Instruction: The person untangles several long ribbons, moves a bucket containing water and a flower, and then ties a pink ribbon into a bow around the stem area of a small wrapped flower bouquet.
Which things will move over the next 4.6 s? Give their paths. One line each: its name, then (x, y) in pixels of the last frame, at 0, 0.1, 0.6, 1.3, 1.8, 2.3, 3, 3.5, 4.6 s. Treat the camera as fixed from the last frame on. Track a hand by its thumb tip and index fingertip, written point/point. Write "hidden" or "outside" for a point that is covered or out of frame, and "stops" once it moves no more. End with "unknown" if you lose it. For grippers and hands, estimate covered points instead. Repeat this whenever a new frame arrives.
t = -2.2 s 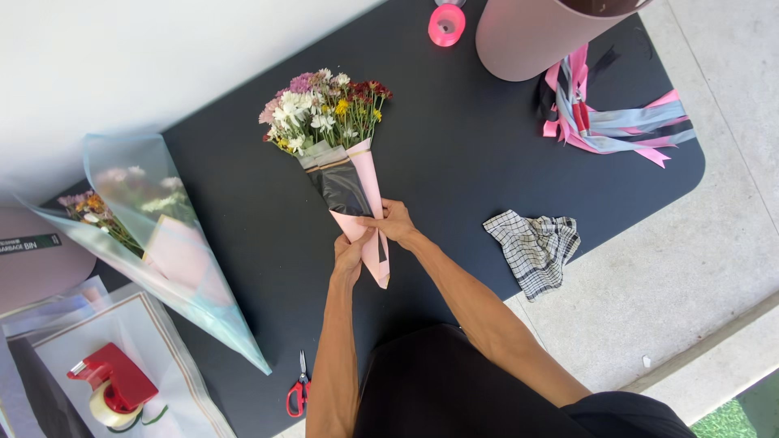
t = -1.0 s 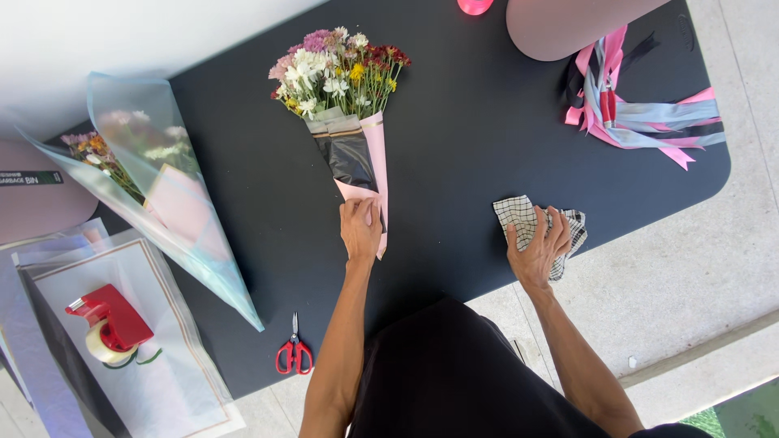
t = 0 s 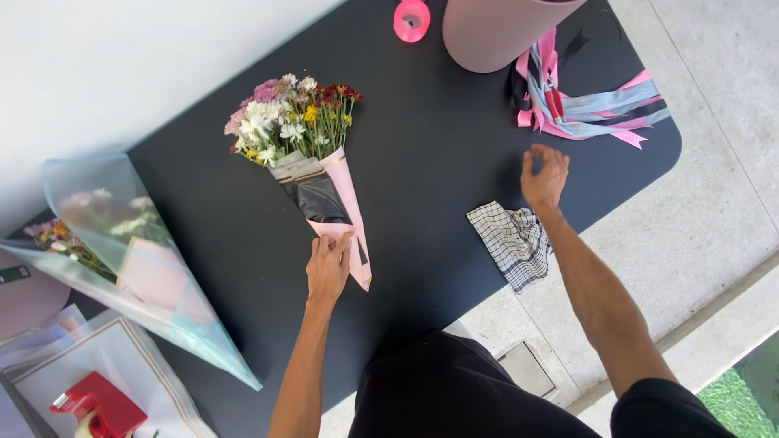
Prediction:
checkered cloth: (511, 242) (511, 242) (511, 242) (511, 242) (471, 244) (338, 241) (345, 244) (355, 230) (368, 217)
red-handled pruning shears: (553, 101) (553, 101) (536, 109) (542, 103) (539, 109) (539, 109) (539, 109) (539, 109) (506, 151)
bunch of pink, grey and black ribbons: (572, 106) (572, 106) (572, 106) (572, 106) (572, 106) (572, 106) (572, 106) (572, 106) (534, 131)
left hand: (348, 248)/(354, 235) (346, 249)/(353, 235) (346, 249)/(354, 232) (352, 242)/(356, 230) (346, 248)/(354, 232) (350, 250)/(340, 237) (339, 247)/(318, 231) (398, 249)/(395, 250) (506, 116)/(497, 121)
right hand: (523, 155)/(525, 151) (558, 124)/(564, 119) (525, 120)/(545, 111) (527, 103)/(553, 84) (473, 240)/(474, 217) (345, 242)/(338, 218) (354, 264)/(358, 216) (506, 155)/(522, 141) (507, 136)/(498, 146)

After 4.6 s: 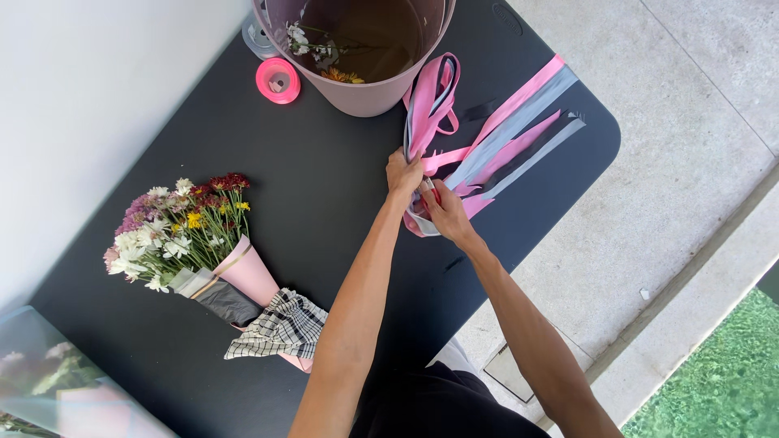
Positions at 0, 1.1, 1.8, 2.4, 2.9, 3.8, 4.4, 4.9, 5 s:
red-handled pruning shears: (427, 195) (480, 64) (493, 77) stops
wide pink ribbon: hidden hidden hidden (411, 142) (335, 254) (255, 379) (304, 399) (300, 407) (300, 407)
left hand: (424, 147)/(419, 150) (412, 144)/(404, 149) (405, 135)/(405, 126) (382, 184)/(391, 185) (188, 345)/(204, 348) outside (183, 418)/(187, 414) (335, 290)/(316, 275) (399, 240)/(376, 218)
right hand: (420, 184)/(417, 192) (478, 80)/(492, 51) (458, 108)/(473, 75) (435, 124)/(452, 83) (439, 170)/(443, 175) (267, 417)/(249, 349) (347, 424)/(354, 412) (471, 198)/(470, 195) (495, 154)/(497, 143)

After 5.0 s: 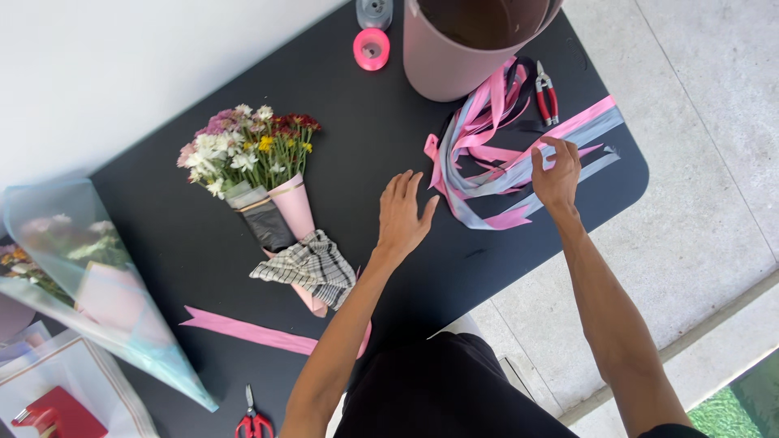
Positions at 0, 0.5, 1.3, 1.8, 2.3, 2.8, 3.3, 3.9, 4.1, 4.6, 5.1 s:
red-handled pruning shears: (545, 94) (534, 77) (550, 66) stops
bunch of pink, grey and black ribbons: (493, 152) (489, 149) (492, 155) (483, 177) (489, 191) (414, 215) (361, 227) (342, 223) (361, 222) (353, 220) (379, 216)
mauve bucket with water and flowers: (469, 36) (469, 36) (469, 36) (469, 36) (458, 16) (462, 51) stops
left hand: (434, 197)/(419, 173) (459, 145)/(443, 116) (461, 166)/(461, 147) (460, 193)/(456, 173) (464, 219)/(464, 209) (382, 233)/(392, 229) (326, 227)/(332, 242) (296, 208)/(310, 244) (309, 192)/(326, 236) (306, 199)/(315, 232) (358, 204)/(354, 213)
right hand: (533, 146)/(537, 137) (526, 93)/(543, 78) (522, 90)/(521, 82) (501, 82)/(542, 35) (489, 59)/(517, 22) (501, 136)/(507, 116) (452, 157)/(456, 153) (490, 157)/(510, 121) (450, 187)/(449, 183) (394, 182)/(394, 179) (464, 182)/(462, 192)

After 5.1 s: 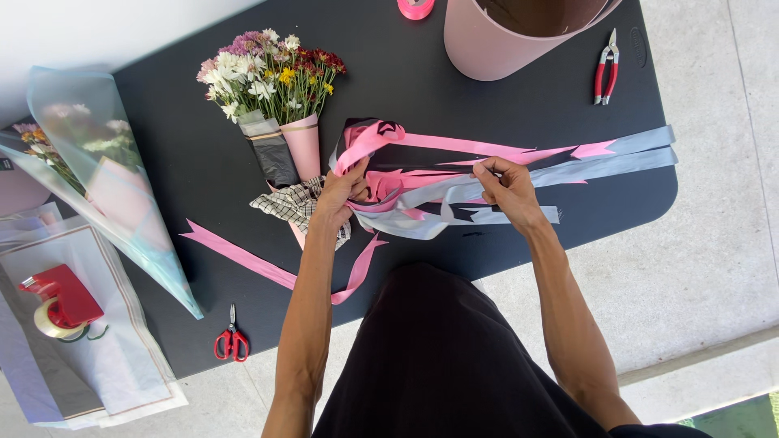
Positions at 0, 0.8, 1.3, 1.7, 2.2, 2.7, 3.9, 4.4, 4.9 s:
bunch of pink, grey and black ribbons: (383, 180) (409, 178) (375, 181) (352, 182) (408, 188) (407, 180) (418, 185) (428, 179) (426, 185)
left hand: (366, 163)/(361, 170) (386, 165)/(401, 166) (339, 164)/(339, 168) (327, 147)/(319, 155) (393, 154)/(425, 139) (423, 149)/(422, 148) (403, 176)/(414, 189) (417, 187)/(419, 173) (408, 195)/(405, 196)
right hand: (475, 166)/(470, 176) (479, 147)/(469, 166) outside unknown

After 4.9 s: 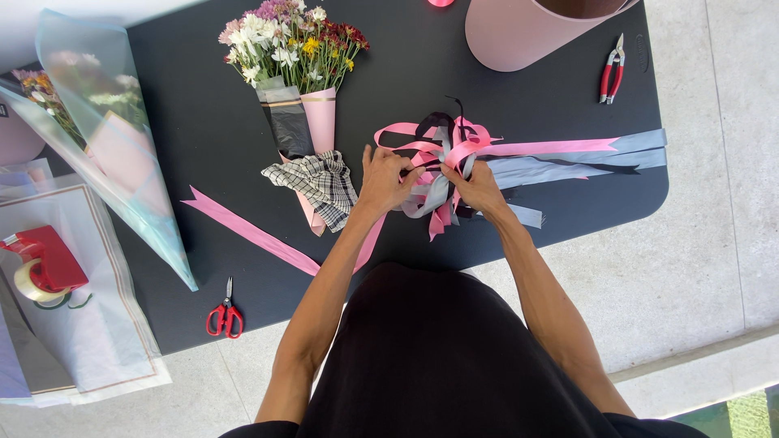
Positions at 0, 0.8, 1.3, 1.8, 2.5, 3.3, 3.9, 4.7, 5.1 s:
bunch of pink, grey and black ribbons: (441, 165) (434, 159) (432, 157) (433, 153) (426, 154) (404, 146) (413, 145) (404, 154) (411, 156)
left hand: (422, 174)/(419, 176) (440, 201)/(452, 213) (446, 193)/(440, 206) (447, 204)/(439, 220) (440, 156)/(428, 163) (400, 119)/(402, 147) (416, 132)/(411, 157) (400, 157)/(396, 180) (409, 160)/(399, 181)
right hand: (443, 168)/(447, 179) (432, 149)/(435, 169) (437, 139)/(435, 151) (433, 139)/(436, 153) (423, 174)/(422, 157) (509, 162)/(508, 146) (434, 181)/(441, 179) (452, 154)/(440, 175) (425, 160)/(415, 156)

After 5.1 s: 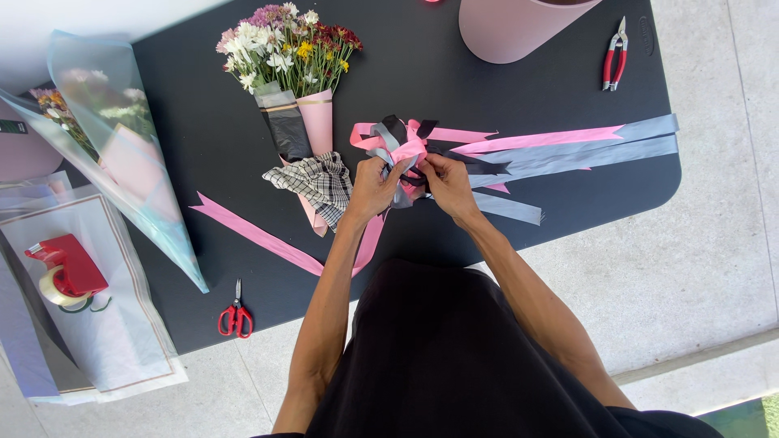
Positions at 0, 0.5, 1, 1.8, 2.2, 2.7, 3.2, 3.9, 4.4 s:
bunch of pink, grey and black ribbons: (408, 156) (412, 156) (414, 157) (420, 161) (421, 158) (420, 157) (426, 160) (452, 144) (633, 120)
left hand: (405, 160)/(397, 182) (416, 163)/(401, 184) (417, 167)/(406, 186) (423, 156)/(394, 147) (430, 164)/(429, 154) (401, 154)/(408, 157) (380, 151)/(389, 151) (446, 135)/(453, 138) (513, 39)/outside
right hand: (422, 160)/(412, 156) (429, 183)/(429, 175) (421, 174)/(419, 175) (438, 176)/(428, 168) (437, 171)/(427, 158) (437, 169)/(433, 163) (462, 171)/(457, 174) (463, 160)/(448, 164) (652, 103)/(667, 109)

